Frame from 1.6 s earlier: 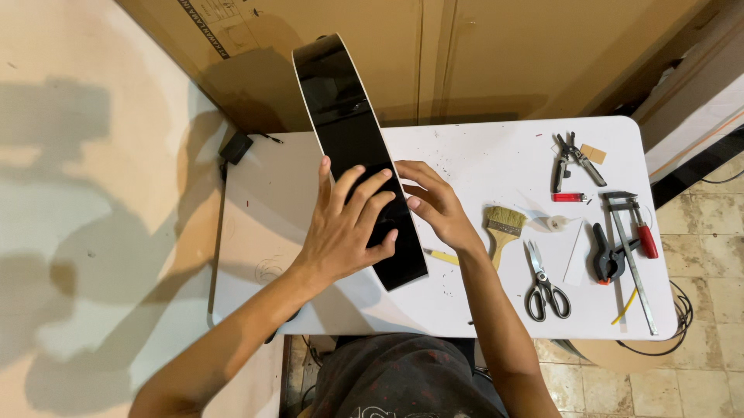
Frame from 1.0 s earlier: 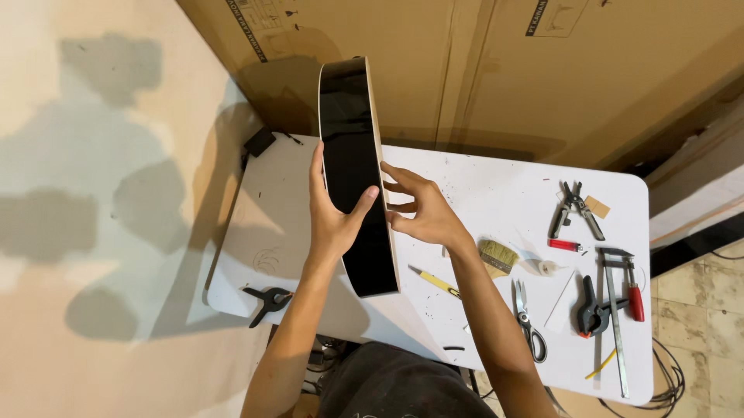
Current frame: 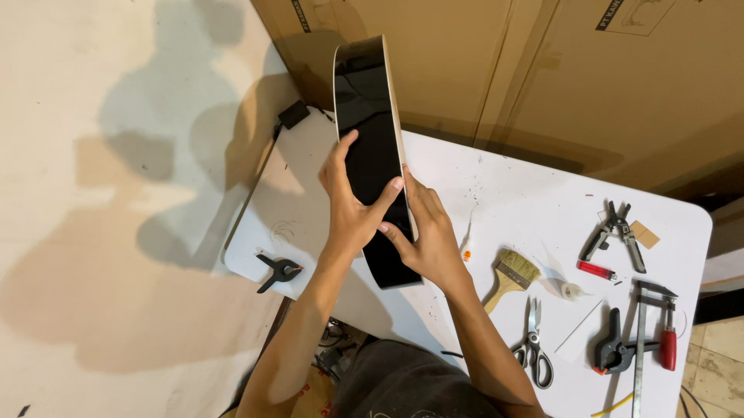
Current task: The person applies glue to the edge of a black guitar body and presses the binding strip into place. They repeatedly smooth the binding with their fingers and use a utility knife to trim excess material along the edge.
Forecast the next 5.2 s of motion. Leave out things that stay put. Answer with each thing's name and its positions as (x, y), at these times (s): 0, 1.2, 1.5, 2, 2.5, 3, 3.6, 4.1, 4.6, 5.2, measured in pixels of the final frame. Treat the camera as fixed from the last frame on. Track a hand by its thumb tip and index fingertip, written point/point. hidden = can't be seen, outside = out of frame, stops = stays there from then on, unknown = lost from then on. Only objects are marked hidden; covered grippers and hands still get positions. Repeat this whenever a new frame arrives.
black guitar body: (374, 163) (379, 234) (377, 232) (380, 233) (386, 238) (384, 241) (378, 239) (365, 217) (364, 214) (374, 220)
left hand: (399, 181)/(348, 127) (402, 195)/(405, 157) (392, 193)/(391, 144) (387, 183)/(390, 140) (397, 199)/(397, 156) (398, 208)/(401, 164) (384, 198)/(391, 183) (360, 191)/(390, 185) (366, 208)/(389, 189) (362, 202)/(391, 187)
right hand: (380, 222)/(407, 165) (411, 214)/(409, 175) (403, 199)/(397, 163) (403, 180)/(398, 150) (409, 189)/(401, 155) (417, 202)/(399, 162) (385, 219)/(403, 173) (333, 242)/(388, 209) (346, 241)/(385, 213) (406, 222)/(404, 192)

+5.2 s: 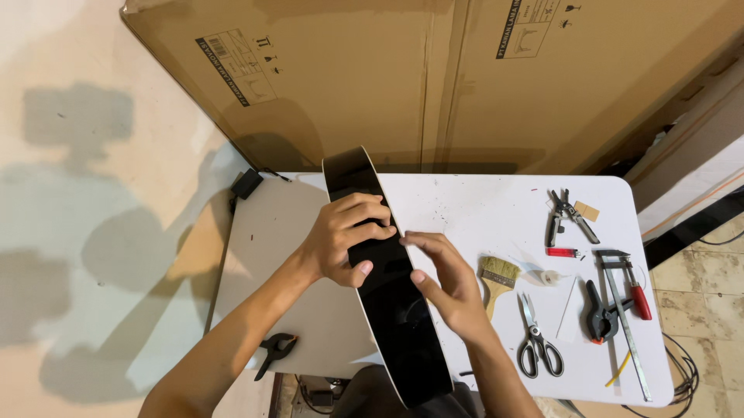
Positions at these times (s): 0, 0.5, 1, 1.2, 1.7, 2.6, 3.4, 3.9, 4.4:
black guitar body: (385, 273) (385, 266) (378, 261) (377, 262) (380, 261) (380, 267) (382, 258) (380, 254) (375, 258)
left hand: (373, 260)/(389, 236) (393, 227)/(361, 193) (381, 212)/(343, 192) (383, 217)/(344, 195) (389, 223)/(350, 202) (391, 230)/(352, 205) (393, 221)/(351, 198) (382, 218)/(333, 186) (378, 220)/(342, 191)
right hand: (416, 266)/(403, 238) (390, 222)/(375, 190) (386, 214)/(367, 188) (386, 219)/(367, 187) (402, 227)/(383, 196) (389, 224)/(367, 183) (394, 226)/(370, 189) (377, 287)/(382, 212) (363, 302)/(391, 216)

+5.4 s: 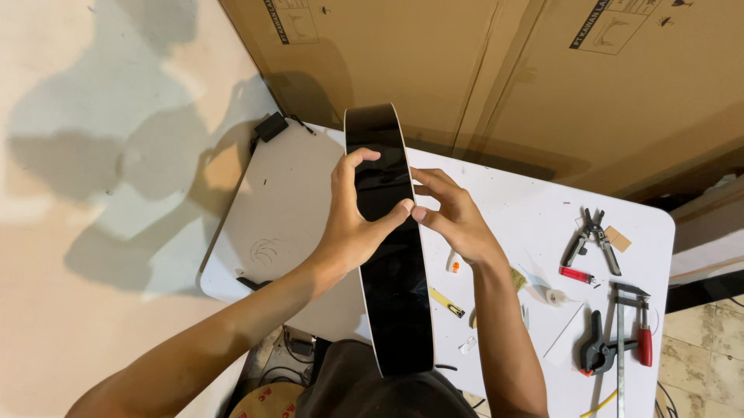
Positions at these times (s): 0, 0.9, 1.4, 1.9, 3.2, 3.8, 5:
black guitar body: (388, 238) (392, 234) (392, 233) (387, 234) (385, 219) (386, 215) (379, 212)
left hand: (409, 205)/(376, 152) (415, 192)/(386, 155) (411, 196)/(385, 164) (406, 198)/(390, 159) (407, 139)/(359, 137) (418, 150)/(385, 144) (408, 154)/(383, 145)
right hand: (413, 211)/(407, 167) (422, 198)/(407, 169) (369, 260)/(414, 173) (358, 265)/(412, 176) (411, 150)/(404, 127) (417, 156)/(409, 121) (366, 208)/(410, 132)

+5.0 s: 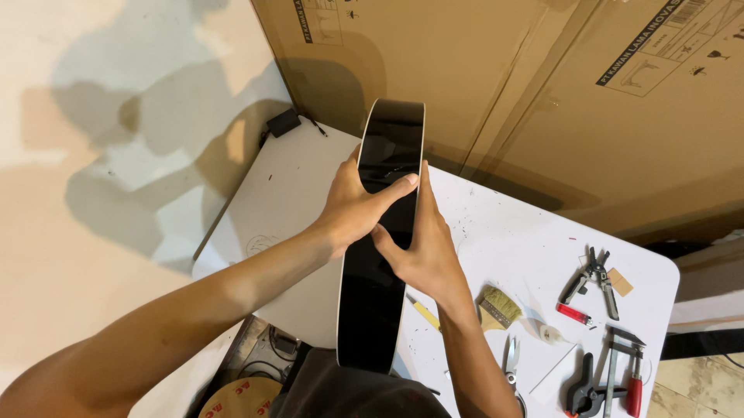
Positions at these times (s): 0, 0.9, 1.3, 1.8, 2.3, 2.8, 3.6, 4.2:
black guitar body: (380, 235) (376, 247) (375, 251) (370, 252) (377, 256) (365, 260) (384, 271) (394, 269)
left hand: (418, 180)/(393, 165) (402, 191)/(381, 171) (406, 196)/(369, 127) (398, 206)/(405, 161) (393, 254)/(411, 194) (357, 280)/(403, 216) (375, 291)/(415, 224) (387, 282)/(424, 223)
right hand: (368, 231)/(423, 155) (341, 280)/(408, 204) (335, 277)/(410, 211) (405, 238)/(414, 184) (414, 238)/(415, 183) (408, 216)/(417, 167) (422, 225)/(422, 178) (482, 242)/(465, 201)

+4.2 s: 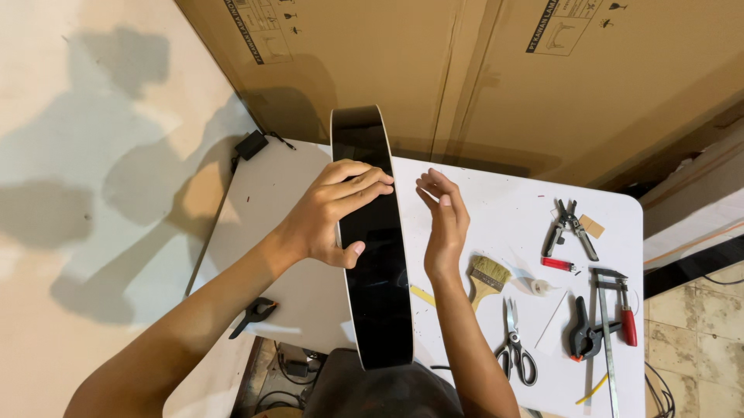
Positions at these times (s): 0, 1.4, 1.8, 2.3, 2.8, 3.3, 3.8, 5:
black guitar body: (372, 236) (385, 234) (382, 234) (379, 235) (375, 233) (369, 235) (356, 239) (356, 235)
white glue bottle with orange label and long nozzle: hidden (464, 212) (449, 211) (448, 209) (440, 185) (420, 180) (404, 168) (422, 195)
left hand: (367, 248)/(391, 190) (378, 242)/(400, 185) (372, 238)/(394, 179) (369, 235)/(387, 177) (369, 239)/(391, 181) (358, 246)/(377, 210) (334, 249)/(364, 196) (336, 240)/(375, 191)
right hand: (446, 197)/(427, 169) (450, 220)/(442, 208) (435, 216)/(429, 208) (430, 213)/(425, 210) (413, 181)/(415, 198) (386, 185)/(409, 193) (376, 184)/(396, 177) (396, 190)/(408, 205)

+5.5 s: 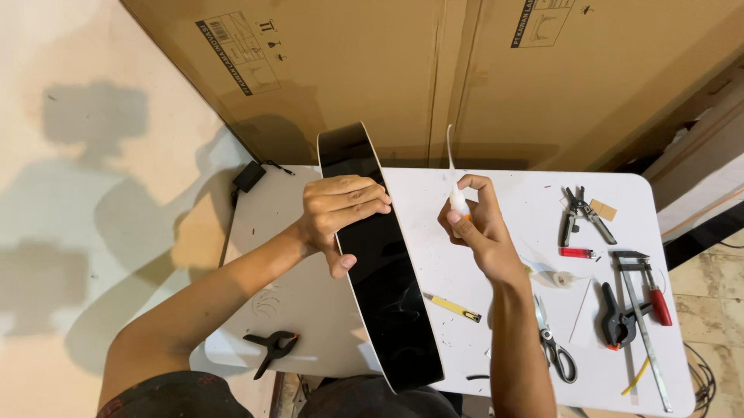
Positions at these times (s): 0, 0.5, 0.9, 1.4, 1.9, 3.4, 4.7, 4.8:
black guitar body: (375, 255) (377, 250) (377, 248) stops
white glue bottle with orange label and long nozzle: (459, 204) (506, 184) (493, 161) (492, 155) (497, 151) (526, 175) (473, 253) (473, 253)
right hand: (459, 209)/(456, 194) (504, 183)/(489, 176) (489, 163)/(473, 158) (487, 156)/(470, 154) (490, 152)/(474, 151) (524, 180)/(511, 171) (408, 242)/(400, 208) (410, 240)/(404, 207)

